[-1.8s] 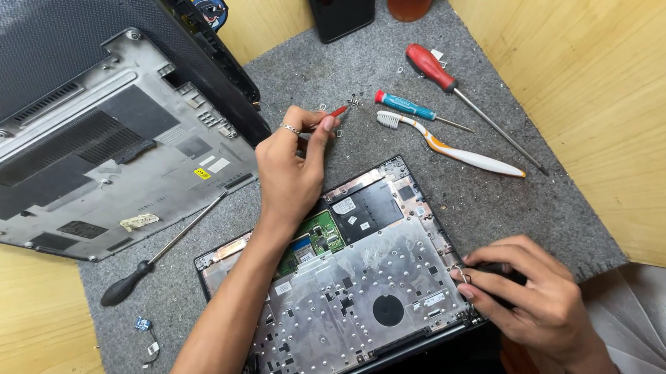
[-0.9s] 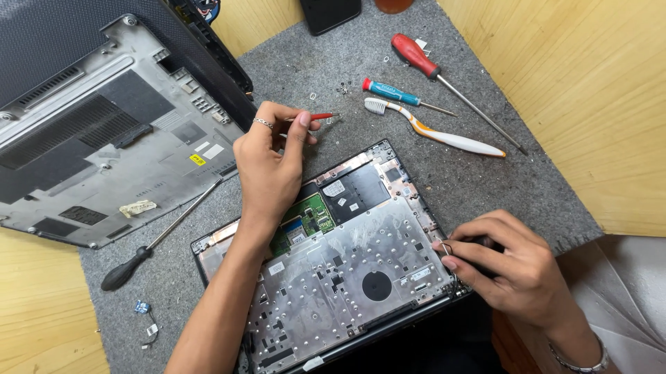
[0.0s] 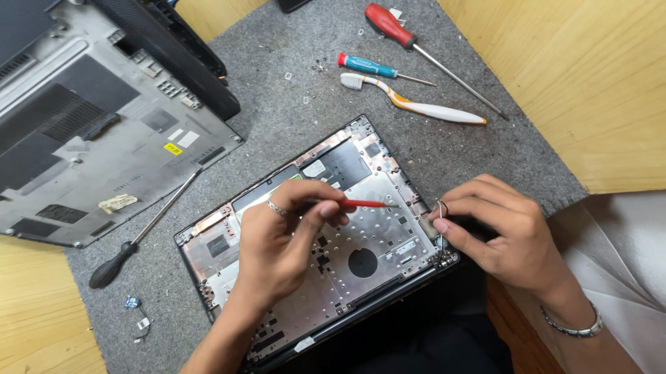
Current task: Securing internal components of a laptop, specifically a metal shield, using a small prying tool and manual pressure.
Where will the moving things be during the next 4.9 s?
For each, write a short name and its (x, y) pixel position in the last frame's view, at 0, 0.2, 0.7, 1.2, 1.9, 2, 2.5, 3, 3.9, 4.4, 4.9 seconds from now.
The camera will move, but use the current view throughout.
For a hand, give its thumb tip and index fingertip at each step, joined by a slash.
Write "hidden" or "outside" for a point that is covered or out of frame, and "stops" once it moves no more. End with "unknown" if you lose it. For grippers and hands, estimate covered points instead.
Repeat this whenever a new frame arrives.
small red prying tool: (354, 204) (377, 222) (390, 237) (396, 238) (395, 239) (395, 239) (396, 239) (403, 239) hidden hidden hidden
left hand: (329, 203)/(338, 198) (360, 224)/(367, 219) (372, 248)/(375, 237) (375, 249)/(379, 240) (375, 250)/(379, 241) (376, 253)/(377, 241) (377, 249)/(382, 242) (392, 250)/(397, 240) (437, 254)/(437, 244) (452, 256)/(477, 240) (443, 253)/(470, 241)
right hand: (436, 220)/(442, 215) (446, 220)/(445, 216) (426, 254)/(424, 231) (428, 244)/(430, 236) (428, 243)/(439, 238) (428, 243)/(439, 238) (427, 245)/(435, 238) (427, 253)/(429, 237) (444, 233)/(436, 226) (461, 252)/(443, 241) (448, 251)/(450, 252)

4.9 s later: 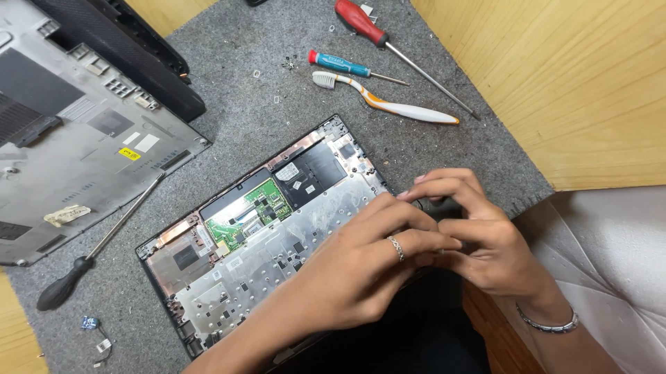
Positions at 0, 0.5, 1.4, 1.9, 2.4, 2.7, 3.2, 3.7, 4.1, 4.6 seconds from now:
small red prying tool: hidden hidden hidden hidden (296, 157) (239, 65) (249, 73) (231, 76) (230, 96) (207, 147)
left hand: (422, 257)/(448, 244) (432, 256)/(456, 233) (414, 250)/(447, 254) (427, 267)/(439, 265) (294, 148)/(296, 150) (231, 65)/(242, 75) (245, 74)/(252, 86) (216, 72)/(222, 83) (220, 93)/(225, 105) (180, 142)/(192, 151)
right hand: (426, 253)/(429, 253) (421, 249)/(412, 233) (422, 244)/(434, 259) (424, 252)/(428, 263) (405, 241)/(394, 228) (411, 239)/(403, 233) (412, 238)/(404, 231) (411, 237)/(402, 230) (407, 235)/(399, 230) (411, 225)/(399, 218)

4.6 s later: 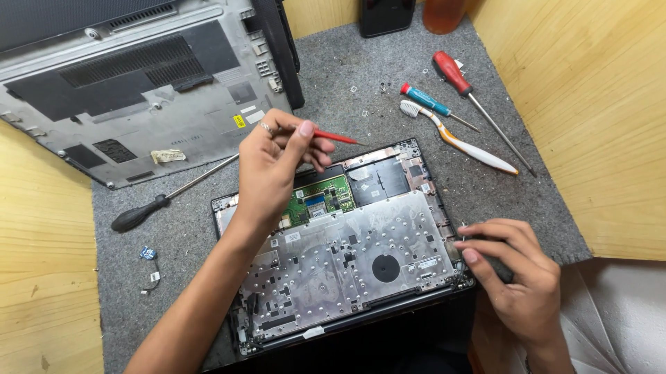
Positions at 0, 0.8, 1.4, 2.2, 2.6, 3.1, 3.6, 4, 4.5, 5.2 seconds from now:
small red prying tool: (325, 135) (335, 220) (334, 224) (339, 235) (336, 233) (368, 253) (391, 255) (409, 257) (431, 259) (447, 259)
left hand: (308, 126)/(311, 135) (316, 221)/(320, 218) (322, 226)/(322, 222) (335, 244)/(340, 231) (327, 238)/(333, 231) (360, 253)/(368, 249) (420, 272)/(423, 271) (425, 276)/(428, 273) (421, 272)/(428, 264) (439, 271)/(445, 262)
right hand: (469, 249)/(458, 241) (376, 235)/(379, 230) (370, 230)/(372, 228) (362, 232)/(368, 237) (402, 242)/(401, 227) (433, 257)/(424, 248) (434, 264)/(423, 256) (448, 253)/(429, 250) (457, 250)/(441, 251) (459, 248)/(443, 251)

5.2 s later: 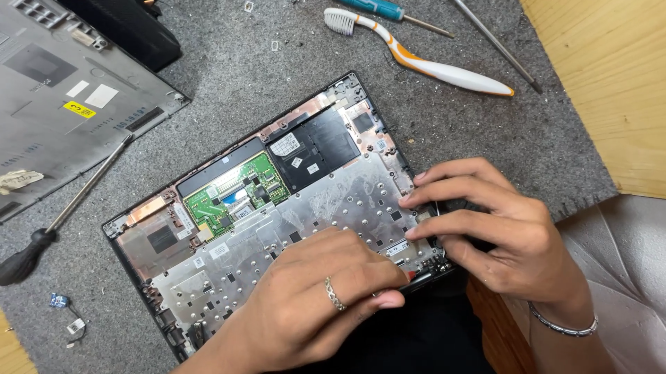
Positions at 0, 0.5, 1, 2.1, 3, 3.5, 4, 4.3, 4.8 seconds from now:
small red prying tool: (408, 275) (413, 274) hidden hidden hidden (336, 215) (341, 197) (296, 199) (151, 144)
left hand: (396, 300)/(406, 279) (410, 303)/(412, 284) (423, 296)/(447, 284) (445, 306)/(451, 288) (410, 330)/(468, 307) (322, 210)/(338, 200) (336, 194)/(348, 190) (275, 161)/(300, 168) (105, 122)/(148, 105)
right hand: (434, 226)/(411, 235) (435, 229)/(411, 236) (443, 289)/(438, 276) (429, 297)/(457, 280) (447, 287)/(450, 289) (452, 254)/(440, 240) (416, 293)/(411, 268) (422, 297)/(417, 270) (412, 296)/(414, 265)

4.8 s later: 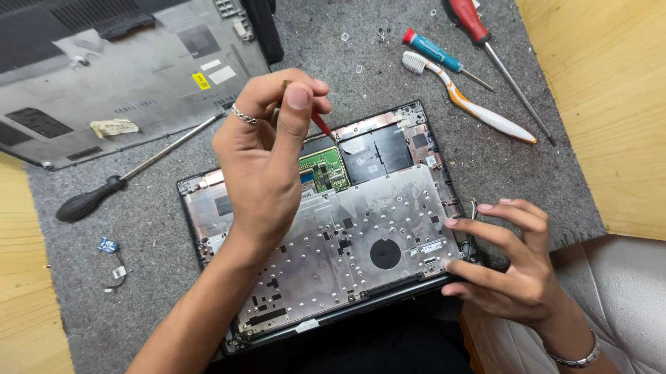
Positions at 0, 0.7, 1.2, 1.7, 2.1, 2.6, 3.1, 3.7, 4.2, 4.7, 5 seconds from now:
small red prying tool: (315, 117) (344, 46) (340, 45) (327, 238) (359, 264) (420, 260) stops
left hand: (301, 95)/(318, 91) (329, 34)/(346, 38) (324, 36)/(342, 35) (297, 222)/(318, 228) (334, 252)/(355, 257) (406, 245)/(423, 255) stops
right hand: (445, 293)/(447, 268) (448, 290)/(442, 258) (449, 292)/(445, 262) (446, 263)/(441, 259) (443, 240)/(425, 233) (448, 246)/(428, 237) (450, 246)/(431, 237) (435, 262)/(430, 251) (436, 262)/(427, 252) (426, 261)/(427, 251) (429, 263)/(427, 250)

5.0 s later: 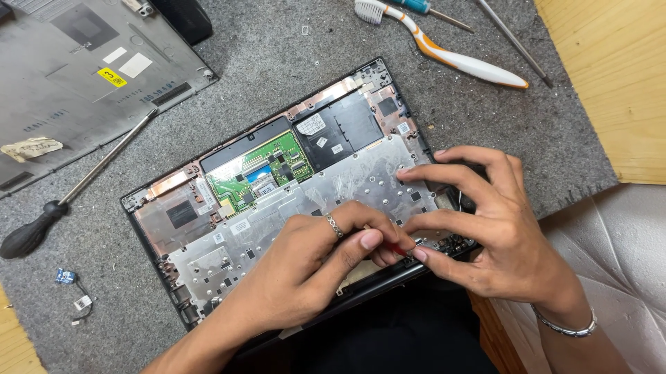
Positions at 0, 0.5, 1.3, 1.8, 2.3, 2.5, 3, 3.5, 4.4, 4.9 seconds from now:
small red prying tool: (395, 248) (389, 251) (416, 261) hidden hidden hidden hidden hidden (384, 163) (309, 50)
left hand: (376, 238)/(401, 245) (366, 239)/(392, 241) (406, 256)/(422, 253) (411, 266)/(420, 264) (438, 295)/(431, 287) (418, 277)/(449, 276) (424, 278)/(458, 282) (426, 282)/(463, 271) (357, 158)/(374, 145) (275, 40)/(283, 40)
right hand: (412, 245)/(409, 229) (410, 249)/(409, 235) (429, 229)/(418, 225) (428, 227)/(416, 223) (439, 246)/(423, 234) (431, 272)/(427, 259) (425, 285)/(419, 244) (428, 273)/(451, 261) (436, 214)/(420, 177) (450, 26)/(465, 33)

